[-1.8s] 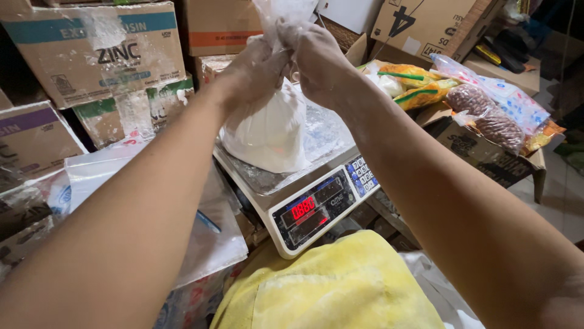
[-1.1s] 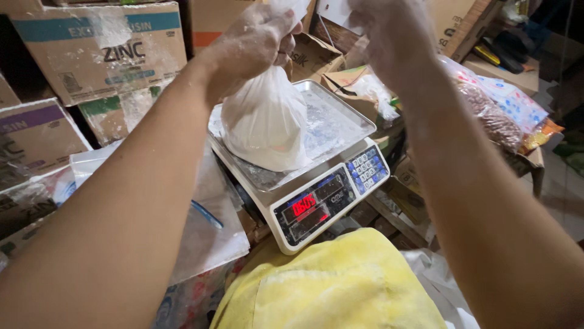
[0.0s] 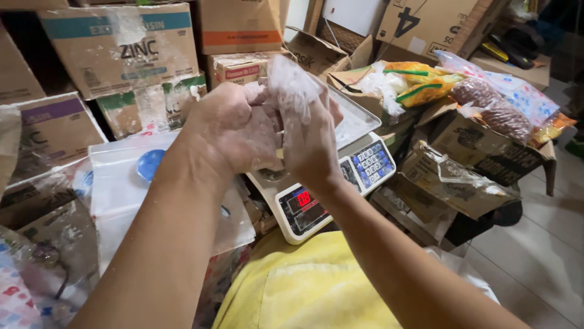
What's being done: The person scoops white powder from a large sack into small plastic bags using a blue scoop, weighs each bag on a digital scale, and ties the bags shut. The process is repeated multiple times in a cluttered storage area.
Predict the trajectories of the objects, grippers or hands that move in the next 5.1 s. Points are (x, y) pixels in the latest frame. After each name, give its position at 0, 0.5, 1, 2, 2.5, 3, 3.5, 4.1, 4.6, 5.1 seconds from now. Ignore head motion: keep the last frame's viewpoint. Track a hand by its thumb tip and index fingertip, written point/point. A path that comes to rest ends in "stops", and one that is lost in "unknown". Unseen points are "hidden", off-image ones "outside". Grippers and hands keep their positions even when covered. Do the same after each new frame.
clear plastic bag of white powder: (271, 123) (280, 101) (278, 100) (301, 111) (295, 125) (294, 129) (288, 130) (292, 126) (290, 127) (286, 127)
left hand: (262, 88)/(292, 94) (263, 100)/(279, 105) (262, 99)/(269, 105) (307, 121)/(300, 122) (297, 161)/(293, 162) (288, 168)/(282, 198) (308, 147)/(323, 160) (304, 153)/(307, 145) (301, 149)/(306, 156) (281, 151)/(282, 162)
right hand: (289, 98)/(280, 86) (293, 123)/(304, 98) (297, 109)/(276, 112) (354, 140)/(339, 134) (299, 132)/(280, 154) (293, 155)/(294, 156) (309, 187)/(302, 171) (348, 182)/(330, 182) (305, 174)/(299, 187) (329, 177)/(326, 189)

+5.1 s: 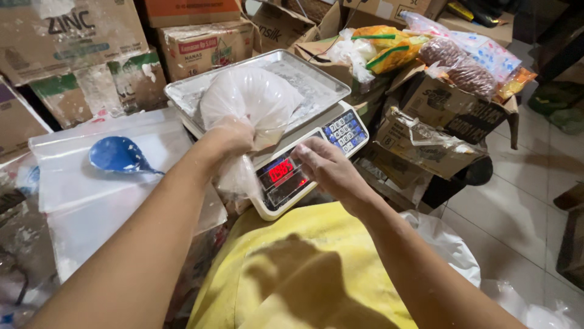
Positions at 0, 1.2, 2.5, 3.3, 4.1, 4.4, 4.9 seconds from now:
clear plastic bag of white powder: (250, 102) (308, 191) (315, 197) (328, 201) (332, 211) (340, 218) (337, 216)
left hand: (248, 128)/(250, 140) (352, 92)/(332, 115) (328, 99)/(327, 125) (344, 127)/(348, 136) (342, 130)/(352, 143) (359, 146)/(354, 132) (352, 141)/(351, 145)
right hand: (297, 147)/(296, 160) (328, 128)/(313, 134) (376, 64)/(340, 76) (346, 104)/(332, 121) (348, 119)/(328, 126) (349, 119)/(340, 120) (377, 100)/(344, 117)

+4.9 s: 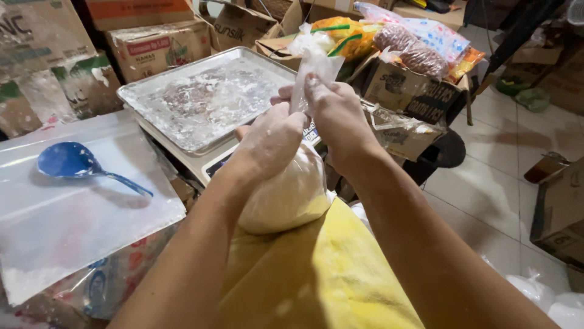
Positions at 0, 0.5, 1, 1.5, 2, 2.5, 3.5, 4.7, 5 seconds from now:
clear plastic bag of white powder: (287, 190) (288, 189) (273, 190) (273, 182) (286, 175) (286, 176) (287, 199) (292, 187) (292, 180)
left hand: (296, 114)/(300, 121) (324, 84)/(311, 133) (303, 120)/(289, 146) (294, 142)/(283, 146) (297, 97)/(300, 122) (302, 117)/(307, 130) (330, 105)/(331, 112) (306, 143)/(304, 153) (296, 142)/(301, 139)
right hand: (310, 68)/(283, 89) (326, 73)/(316, 80) (306, 127)/(301, 142) (296, 125)/(293, 134) (337, 39)/(334, 38) (317, 116)/(312, 112) (316, 139)/(305, 140) (311, 154)/(311, 155) (324, 130)/(322, 157)

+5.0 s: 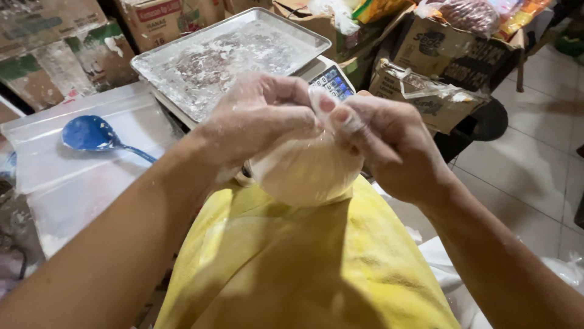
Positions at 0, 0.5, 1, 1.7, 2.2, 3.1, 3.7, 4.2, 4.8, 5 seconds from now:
clear plastic bag of white powder: (306, 166) (290, 187) (286, 202) (279, 202) (280, 199) (278, 195) (278, 195) (287, 204) (278, 192) (280, 191)
left hand: (310, 124)/(316, 119) (305, 109)/(307, 105) (279, 130)/(278, 122) (267, 119)/(264, 99) (260, 114)/(250, 90) (290, 144)/(288, 133) (272, 112)/(278, 120) (292, 107)/(293, 110) (298, 124)/(307, 116) (302, 112)/(313, 118)
right hand: (342, 110)/(339, 141) (337, 83)/(331, 94) (300, 135)/(292, 111) (282, 127)/(280, 117) (283, 132)/(274, 129) (310, 129)/(337, 106) (289, 135)/(290, 126) (287, 133)/(293, 132) (309, 96)/(313, 126) (314, 96)/(313, 124)

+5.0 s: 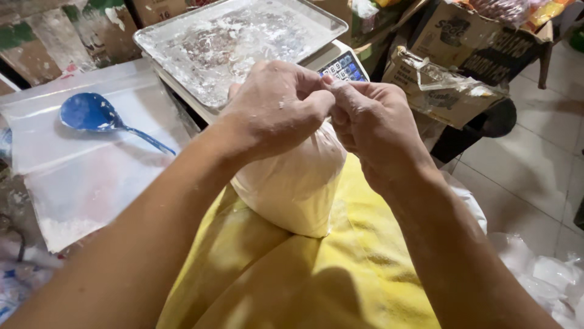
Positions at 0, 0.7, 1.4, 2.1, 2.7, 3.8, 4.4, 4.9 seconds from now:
clear plastic bag of white powder: (292, 183) (296, 190) (290, 195) (297, 199) (304, 195) (302, 167) (299, 180) (383, 186)
left hand: (322, 98)/(331, 106) (313, 114)/(312, 127) (325, 100)/(323, 119) (341, 109)/(347, 119) (311, 125)/(327, 108) (272, 158)/(235, 170) (282, 145)/(277, 156) (396, 115)/(388, 137)
right hand: (335, 81)/(333, 112) (334, 79)/(348, 100) (282, 114)/(290, 107) (307, 106)/(311, 103) (321, 91)/(325, 126) (360, 113)/(331, 130) (356, 119)/(324, 140) (501, 174)/(463, 164)

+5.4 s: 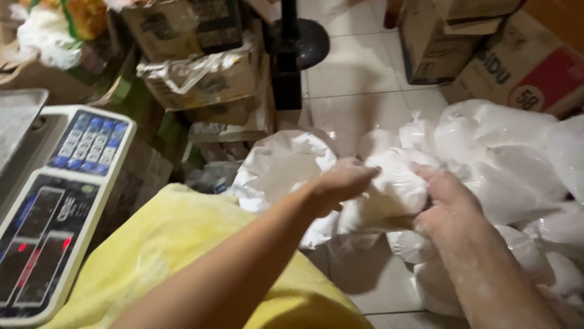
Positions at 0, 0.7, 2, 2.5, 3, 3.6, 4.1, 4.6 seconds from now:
clear plastic bag of white powder: (388, 192) (416, 192) (416, 192) (416, 192) hidden hidden hidden hidden
left hand: (376, 168)/(370, 180) (413, 191)/(402, 200) (70, 229)/(108, 239) outside outside outside outside outside
right hand: (441, 148)/(416, 145) (500, 146)/(486, 140) (129, 215)/(144, 240) outside outside outside outside outside

